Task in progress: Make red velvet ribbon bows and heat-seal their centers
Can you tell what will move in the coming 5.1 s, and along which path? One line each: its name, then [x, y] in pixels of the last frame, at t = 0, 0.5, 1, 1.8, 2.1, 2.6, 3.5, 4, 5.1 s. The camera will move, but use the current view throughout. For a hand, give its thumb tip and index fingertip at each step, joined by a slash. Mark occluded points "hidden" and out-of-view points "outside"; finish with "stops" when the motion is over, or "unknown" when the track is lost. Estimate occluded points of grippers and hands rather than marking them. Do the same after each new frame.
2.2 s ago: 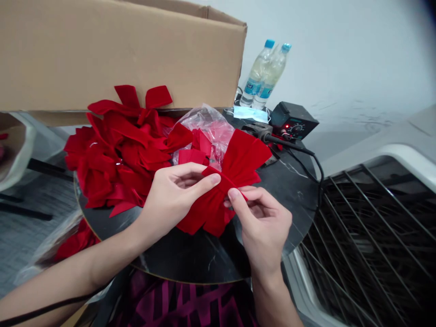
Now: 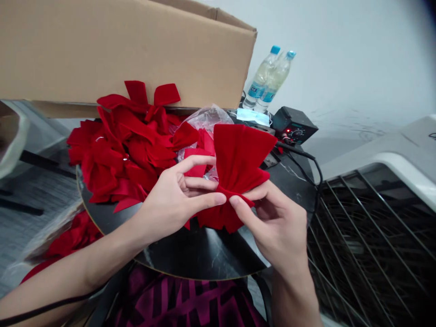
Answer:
red velvet bow: [228, 189] [237, 204] [223, 206] [212, 193] [213, 195] [212, 200] [213, 200] [212, 197] [210, 190]
left hand: [223, 204]/[216, 161] [218, 180]/[219, 198] [227, 205]/[219, 208] [211, 188]/[212, 197] [215, 192]/[212, 200] [219, 207]/[218, 204] [220, 207]/[221, 162] [220, 203]/[218, 164] [212, 195]/[207, 193]
right hand: [234, 202]/[240, 207] [240, 215]/[240, 217] [237, 232]/[231, 237] [254, 212]/[232, 209] [238, 220]/[228, 224] [233, 215]/[219, 207] [217, 199]/[216, 195] [220, 196]/[211, 199] [223, 195]/[220, 195]

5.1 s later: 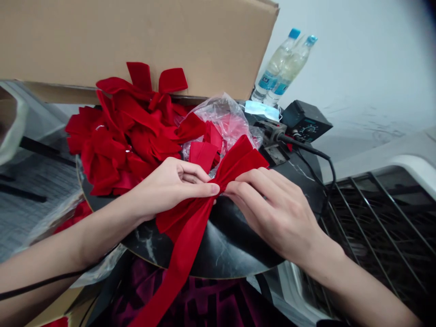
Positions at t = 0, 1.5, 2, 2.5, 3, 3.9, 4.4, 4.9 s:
red velvet bow: [219, 188] [202, 150] [212, 163] [211, 172] [213, 171] [218, 180] [231, 180] [237, 166]
left hand: [222, 194]/[216, 191] [203, 148]/[200, 142] [213, 167]/[210, 158] [211, 176]/[210, 167] [209, 181]/[209, 165] [216, 188]/[215, 154] [231, 180]/[235, 179] [239, 169]/[241, 167]
right hand: [234, 195]/[230, 194] [220, 210]/[220, 221] [271, 187]/[269, 176] [300, 142]/[291, 152] unknown

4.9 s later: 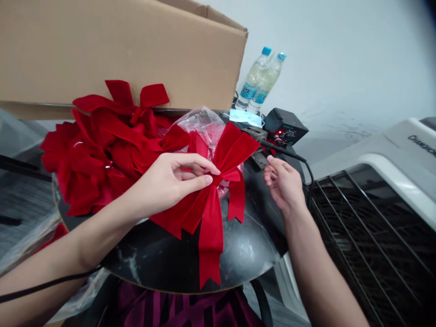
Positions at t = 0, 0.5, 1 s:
red velvet bow: [216, 177] [209, 170] [203, 178]
black soldering iron: [270, 145] [274, 145] [283, 159]
left hand: [217, 180]/[220, 177] [208, 173]/[211, 166] [204, 180]/[207, 174]
right hand: [268, 156]/[272, 164] [271, 144]/[273, 144] [291, 152]/[289, 153]

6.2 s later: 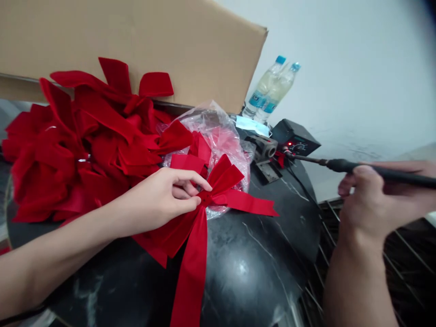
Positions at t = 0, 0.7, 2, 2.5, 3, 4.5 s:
black soldering iron: [354, 168] [286, 156] stops
left hand: [207, 199]/[210, 193] [211, 201]/[206, 188] outside unknown
right hand: [351, 161]/[372, 163] [281, 156]/[285, 153] [249, 201]/[253, 207] [218, 187]/[229, 197] [90, 124]/[76, 83] [202, 165]/[200, 163]

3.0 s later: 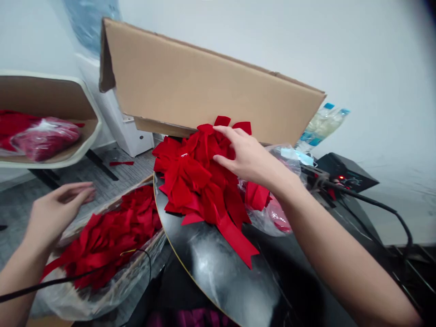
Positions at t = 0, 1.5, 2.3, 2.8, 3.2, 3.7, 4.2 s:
short red velvet strip: hidden [274, 179] [311, 175] [317, 173] [350, 165] [332, 178] [319, 189]
right hand: [218, 156]/[214, 132] [285, 190]/[281, 188] [325, 173]/[312, 171] [323, 172]/[323, 149] [343, 168]/[352, 161] [330, 184]/[337, 178] [325, 194]/[331, 186]

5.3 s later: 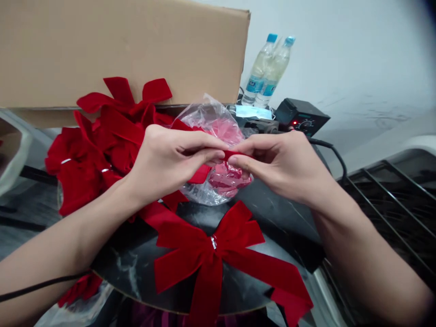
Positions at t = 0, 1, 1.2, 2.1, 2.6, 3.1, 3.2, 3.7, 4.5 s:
red velvet bow: [213, 243] [229, 230] [238, 219] [246, 204] [248, 204] [246, 204] [246, 201] [245, 190] [244, 189]
short red velvet strip: [229, 157] [294, 279] [317, 275] [308, 202] [310, 200] [313, 200] [311, 196] [258, 198] [253, 195]
left hand: [225, 154]/[232, 149] [240, 252]/[224, 229] [245, 238]/[236, 221] [254, 204]/[255, 227] [253, 193]/[249, 226] [248, 192]/[248, 223] [244, 194]/[250, 220] [250, 183]/[244, 180] [255, 183]/[239, 187]
right hand: [230, 161]/[226, 163] [297, 277]/[298, 286] [316, 276]/[313, 279] [316, 211]/[308, 206] [319, 209]/[312, 204] [323, 210]/[315, 205] [322, 203]/[312, 199] [269, 215]/[264, 220] [255, 203]/[249, 204]

